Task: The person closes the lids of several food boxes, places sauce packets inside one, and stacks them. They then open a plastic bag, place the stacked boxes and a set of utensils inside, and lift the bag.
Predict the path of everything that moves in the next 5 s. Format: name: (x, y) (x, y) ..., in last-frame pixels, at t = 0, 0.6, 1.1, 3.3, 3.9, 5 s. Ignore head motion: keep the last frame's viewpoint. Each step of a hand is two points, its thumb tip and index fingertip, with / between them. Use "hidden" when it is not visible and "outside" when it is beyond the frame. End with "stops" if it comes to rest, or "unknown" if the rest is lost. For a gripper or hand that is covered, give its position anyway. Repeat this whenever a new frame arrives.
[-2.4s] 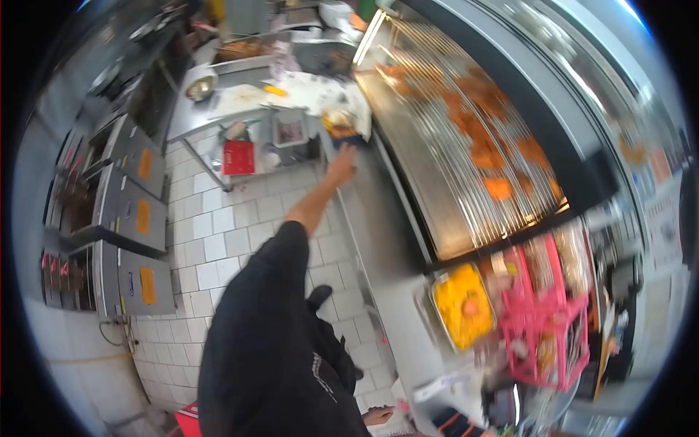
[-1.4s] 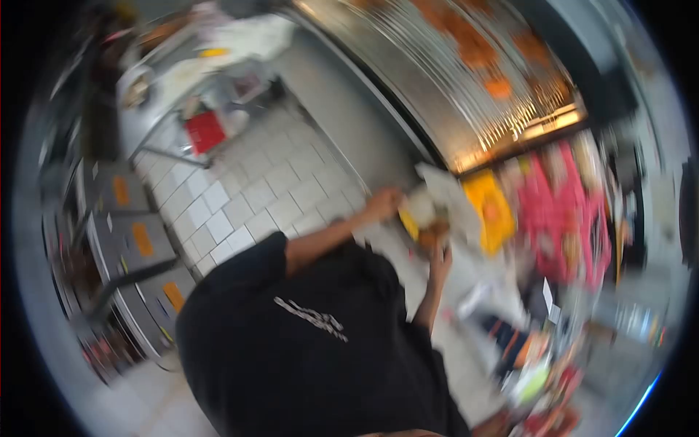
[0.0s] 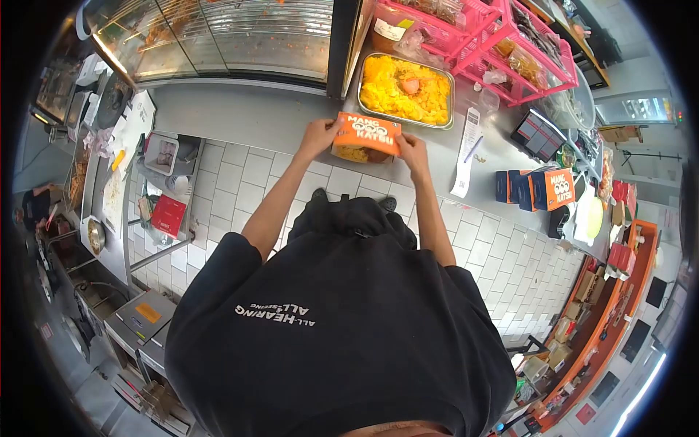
orange Mang Katsu food box: (366, 139) (369, 142) (367, 140) (353, 141) (389, 146) (418, 158)
left hand: (345, 118)/(339, 120) (348, 158)/(353, 123) (348, 154)/(366, 134) (345, 175)/(347, 152) (395, 168)/(397, 145) (426, 177)/(419, 153)
right hand: (396, 131)/(400, 129) (386, 146)/(392, 119) (383, 160)/(371, 143) unknown

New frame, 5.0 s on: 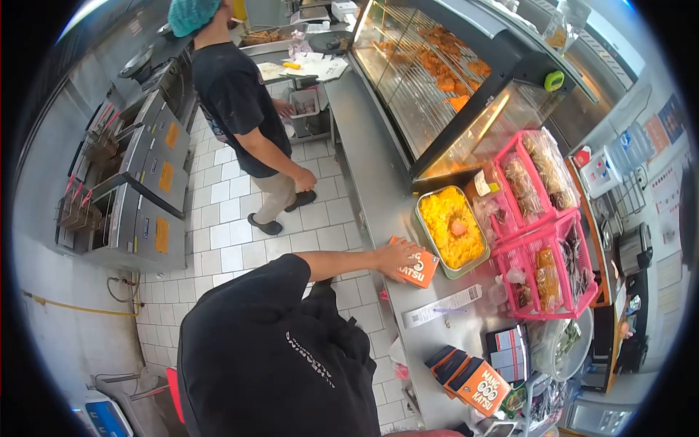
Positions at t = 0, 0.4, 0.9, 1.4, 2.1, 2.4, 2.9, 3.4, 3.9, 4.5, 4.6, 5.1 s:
orange Mang Katsu food box: (412, 263) (409, 263) (403, 259) (411, 260) (407, 253) (406, 249) (408, 251) (410, 252) (419, 258) (420, 264) stops
left hand: (402, 280)/(415, 262) (399, 280)/(417, 260) (398, 279)/(419, 262) (419, 261)/(425, 262) (403, 240)/(398, 240) (404, 229)/(395, 233) (382, 256)/(392, 248) (390, 269)/(403, 257) (407, 280)/(421, 261) stops
right hand: (460, 406)/(467, 412) (447, 385)/(455, 389) (408, 279)/(441, 286) (402, 274)/(424, 281) (426, 272)/(452, 275) (436, 264)/(450, 276) (408, 282)/(430, 278) (408, 286)/(421, 280) (409, 292)/(406, 293) stops

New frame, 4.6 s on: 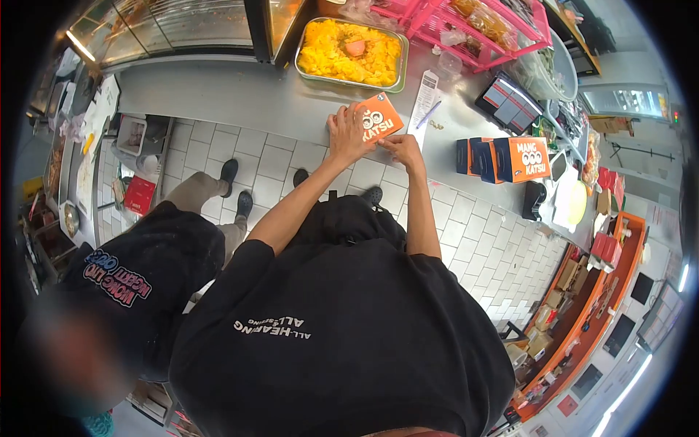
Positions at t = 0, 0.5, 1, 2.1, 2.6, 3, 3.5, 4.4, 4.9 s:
orange Mang Katsu food box: (370, 119) (370, 120) (404, 126) hidden hidden hidden hidden (452, 142) (452, 142)
clear plastic bag: hidden hidden hidden (561, 212) (558, 215) (558, 215) (570, 217) (550, 287) (497, 286)
left hand: (373, 141)/(364, 105) (375, 134)/(362, 104) (409, 146)/(403, 109) (437, 219)/(433, 210) (430, 237)/(423, 233) (426, 248)/(420, 244) (426, 241)/(419, 237) (509, 257)/(508, 256) (469, 294)/(468, 292)
right hand: (379, 138)/(384, 143) (381, 137)/(386, 142) (410, 228)/(410, 227) (574, 195)/(576, 195) (565, 217)/(566, 220) (564, 218)/(568, 217) (593, 213)/(592, 211) (590, 294)/(585, 285) (538, 272)/(546, 266)

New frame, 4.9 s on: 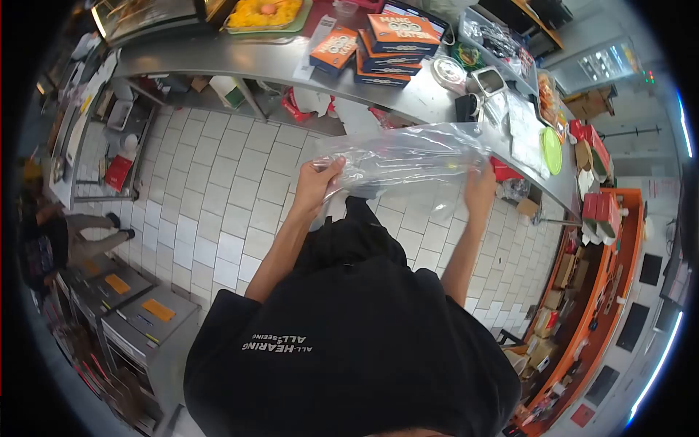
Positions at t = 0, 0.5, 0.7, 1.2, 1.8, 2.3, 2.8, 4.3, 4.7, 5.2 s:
clear plastic bag: (402, 166) (298, 213) (315, 217) (317, 211) (331, 166) (325, 199) (335, 181) (343, 169) (344, 204) (376, 186)
left hand: (347, 163)/(350, 166) (336, 191)/(337, 197) (331, 197)/(331, 203) (339, 218)/(331, 218) (284, 185)/(279, 183) (275, 182)/(283, 184) (326, 187)/(314, 174) (299, 202)/(299, 187) (283, 237)/(292, 233) (303, 165)/(309, 161)
right hand: (475, 162)/(487, 155) (354, 181)/(353, 175) (351, 187)/(349, 181) (341, 202)/(346, 202) (373, 166)/(377, 158) (376, 172)/(372, 174) (362, 167)/(373, 154) (393, 210)/(396, 201) (415, 234)/(406, 230) (464, 204)/(447, 198)

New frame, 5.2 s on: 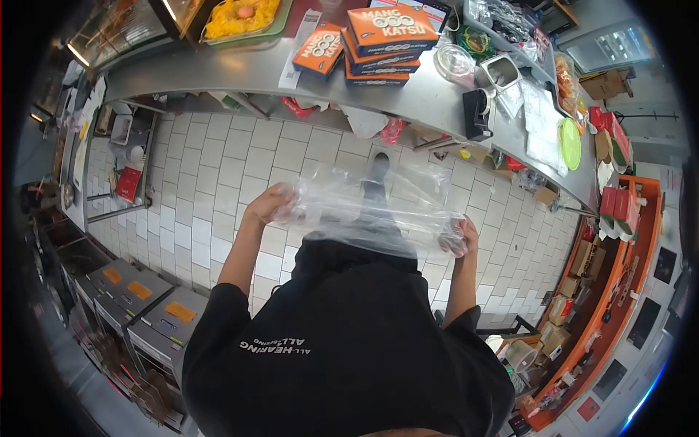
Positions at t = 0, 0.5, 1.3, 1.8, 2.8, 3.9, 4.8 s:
orange Mang Katsu food box: (393, 25) (393, 25) (393, 25) (393, 25) (393, 25) outside (420, 80)
clear plastic bag: (371, 210) (450, 110) (429, 102) (401, 81) (409, 80) (418, 61) (400, 78)
left hand: (294, 192)/(300, 186) (398, 96)/(398, 101) (400, 77)/(392, 76) (371, 62)/(364, 66) (394, 76)/(411, 56) (346, 14)/outside (386, 104)/(389, 105)
right hand: (467, 226)/(450, 218) (481, 114)/(483, 103) (412, 79)/(415, 62) (377, 60)/(383, 44) (427, 102)/(433, 70) (402, 67)/(404, 52) (425, 86)/(432, 84)

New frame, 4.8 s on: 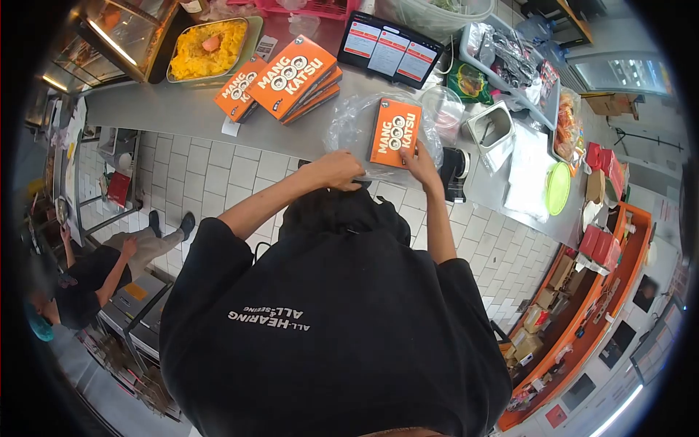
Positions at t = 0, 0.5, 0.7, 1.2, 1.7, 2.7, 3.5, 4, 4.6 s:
orange Mang Katsu food box: (240, 90) (240, 90) (240, 90) (240, 90) (240, 90) (240, 90) (240, 90) (247, 82) (397, 133)
orange Mang Katsu food box: (395, 133) (413, 137) (413, 135) (413, 139) (413, 139) (413, 139) hidden hidden hidden
orange Mang Katsu food box: (292, 76) (292, 76) (292, 76) (366, 101) (370, 129) (353, 133) stops
orange Mang Katsu food box: (309, 98) (309, 98) (309, 98) (309, 98) (309, 98) (378, 98) (424, 140) (424, 136) (431, 137)
orange Mang Katsu food box: (313, 107) (313, 107) (313, 107) (313, 107) (313, 107) (313, 107) (379, 125) stops
clear plastic bag: (371, 134) (376, 137) (378, 133) (378, 133) (343, 127) stops
left hand: (352, 172)/(356, 171) (356, 140)/(366, 127) (369, 137)/(376, 106) (363, 124)/(338, 60) (337, 135)/(324, 125) (366, 126)/(346, 59) (395, 137)/(368, 89) (255, 99)/(232, 59) (298, 114)/(285, 83)
right hand: (398, 146)/(409, 136) (388, 152)/(421, 127) (383, 148)/(417, 126) (350, 141)/(396, 118) (386, 150)/(387, 145) (383, 98)/(398, 92) (441, 132)/(450, 124) (406, 132)/(425, 120) (426, 129)/(441, 122)

